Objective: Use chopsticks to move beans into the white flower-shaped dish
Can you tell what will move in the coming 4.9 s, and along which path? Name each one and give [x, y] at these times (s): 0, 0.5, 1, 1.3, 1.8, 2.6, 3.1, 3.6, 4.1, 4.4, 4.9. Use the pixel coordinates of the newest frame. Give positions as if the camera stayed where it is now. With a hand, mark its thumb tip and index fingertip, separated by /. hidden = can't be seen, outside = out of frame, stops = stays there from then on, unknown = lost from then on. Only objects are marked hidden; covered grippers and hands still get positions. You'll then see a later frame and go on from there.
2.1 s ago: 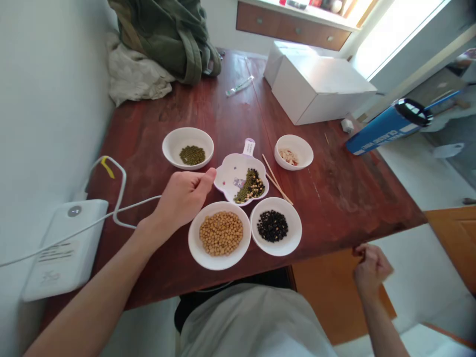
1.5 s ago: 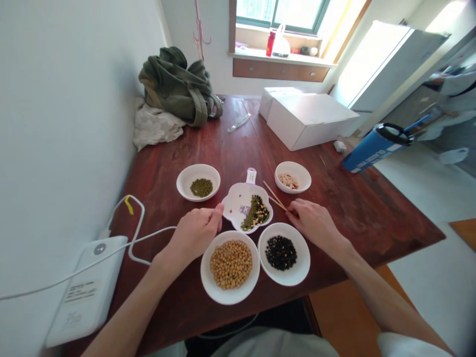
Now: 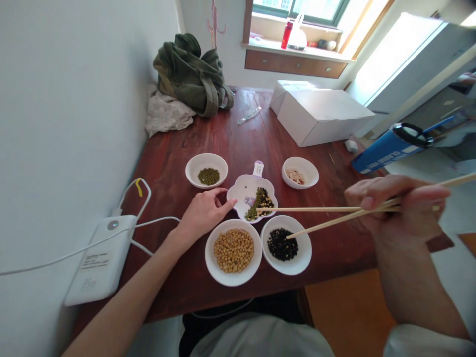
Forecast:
pair of wooden chopsticks: [357, 211] [312, 207] [307, 200] [305, 201] [308, 206] [307, 213] [307, 217] [306, 211] stops
right hand: [431, 190]/[366, 208] [346, 164]/[335, 190] [326, 161]/[313, 190] [321, 164]/[305, 192] [328, 174]/[303, 199] [305, 187]/[294, 204] [303, 191]/[291, 210] [307, 185]/[291, 208] stops

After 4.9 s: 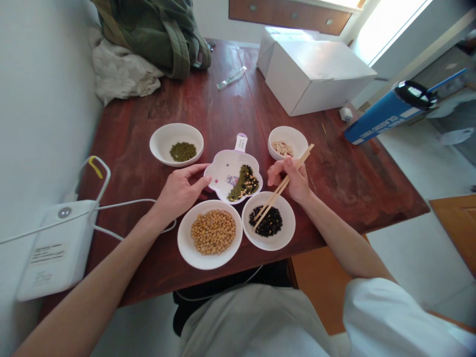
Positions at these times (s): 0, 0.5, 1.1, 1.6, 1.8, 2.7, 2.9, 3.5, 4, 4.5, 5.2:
pair of wooden chopsticks: [283, 185] [284, 189] [284, 183] [289, 180] [289, 173] [286, 179] [286, 180] [284, 186] [295, 177] [287, 179] [287, 179]
white flower-shaped dish: [233, 177] [233, 176] [233, 177] [230, 168] [226, 166] [227, 168] [224, 166] stops
left hand: [216, 177]/[215, 166] [213, 180]/[213, 167] [214, 183]/[216, 175] [210, 180]/[215, 174] [205, 176]/[210, 173] [202, 167]/[213, 165] [200, 165]/[211, 162] [199, 163]/[212, 159] [198, 162]/[214, 157] [195, 162]/[211, 157] [194, 159]/[209, 153]
right hand: [288, 157]/[270, 185] [282, 166]/[271, 187] [291, 155]/[275, 185] [314, 136]/[296, 177] [320, 133]/[298, 168] [306, 136]/[291, 172] [305, 137]/[290, 175] [286, 169]/[273, 186] [320, 133]/[304, 176] [311, 135]/[296, 176] [312, 136]/[297, 176]

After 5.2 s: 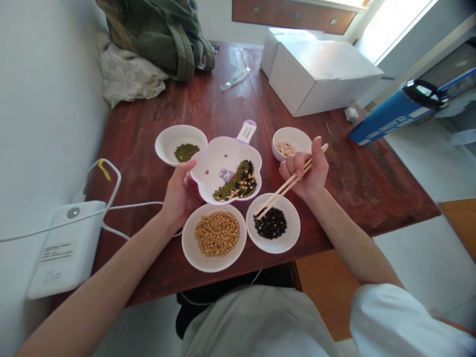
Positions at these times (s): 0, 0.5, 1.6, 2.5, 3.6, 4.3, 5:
pair of wooden chopsticks: [292, 181] [289, 182] [271, 201] [270, 196] [269, 191] [279, 189] [276, 169]
white flower-shaped dish: [226, 170] [226, 166] [196, 150] [199, 152] [197, 150] [196, 150] [212, 166]
white bowl of soybeans: [214, 237] [214, 237] [219, 206] [224, 201] [223, 199] [224, 196] [234, 152]
left hand: [197, 161]/[213, 155] [197, 163]/[213, 154] [155, 149]/[177, 129] [160, 149]/[177, 122] [158, 148]/[177, 133] [152, 146]/[177, 135] [175, 155]/[196, 146]
right hand: [317, 137]/[302, 178] [314, 138]/[298, 177] [275, 210]/[266, 209] [274, 199]/[258, 201] [277, 192]/[258, 197] [282, 186]/[263, 196] [271, 161]/[257, 166]

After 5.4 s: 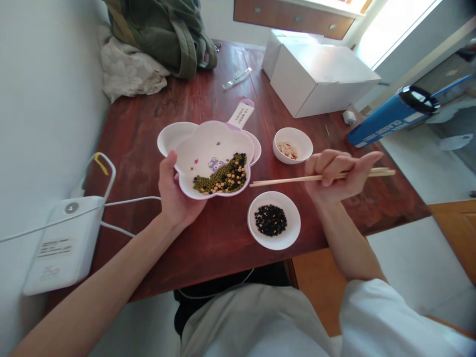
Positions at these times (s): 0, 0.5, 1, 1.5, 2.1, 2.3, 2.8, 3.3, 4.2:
pair of wooden chopsticks: [322, 178] [293, 182] [278, 187] [281, 184] [283, 184] [284, 184] [295, 180] [291, 177] [287, 173]
white flower-shaped dish: [214, 159] [218, 160] [220, 162] [221, 163] [222, 166] stops
white bowl of black beans: [274, 220] [265, 218] [242, 215] stops
left hand: [178, 148]/[199, 139] [179, 148]/[199, 138] [189, 154]/[207, 142] [191, 156]/[208, 145] [192, 156]/[207, 143] [192, 155]/[208, 144] [192, 157]/[209, 153] [192, 157]/[208, 152] [191, 156]/[209, 146]
right hand: [372, 151]/[326, 188] [312, 159]/[290, 193] [299, 168]/[278, 196] [305, 149]/[290, 187] [311, 144]/[294, 183] [314, 140]/[298, 182] [327, 133]/[311, 174] [316, 132]/[302, 163] [315, 127]/[298, 162]

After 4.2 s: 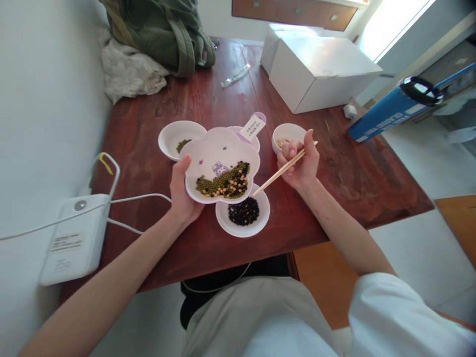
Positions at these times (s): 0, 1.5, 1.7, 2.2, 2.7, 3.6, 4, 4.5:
pair of wooden chopsticks: [285, 169] [279, 172] [279, 171] [279, 173] [279, 173] [276, 177] stops
right hand: [312, 123]/[296, 158] [308, 128]/[290, 163] [307, 128]/[288, 164] [308, 129]/[288, 165] [308, 128]/[288, 166] [305, 131]/[285, 168] [304, 131]/[286, 169] [303, 132]/[290, 171]

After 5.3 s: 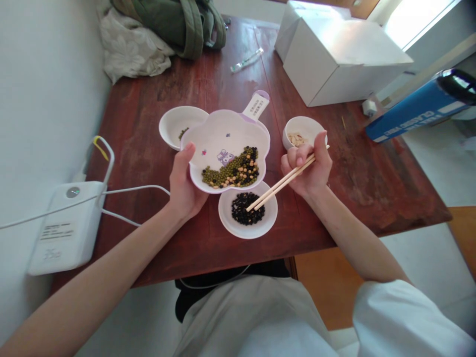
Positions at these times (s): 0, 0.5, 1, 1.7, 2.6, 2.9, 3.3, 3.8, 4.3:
pair of wooden chopsticks: [288, 178] [297, 166] [291, 163] [289, 161] [288, 163] [289, 163] stops
left hand: [197, 142]/[211, 131] [188, 142]/[206, 134] [186, 145]/[206, 138] [186, 143]/[205, 137] [186, 143]/[208, 135] [185, 143]/[209, 136] [187, 145]/[209, 140] stops
right hand: [323, 127]/[302, 168] [345, 121]/[316, 160] [338, 126]/[306, 157] [333, 125]/[304, 157] [332, 123]/[303, 158] [332, 124]/[302, 158] [332, 123]/[304, 158] [336, 121]/[305, 158] [334, 125]/[306, 158]

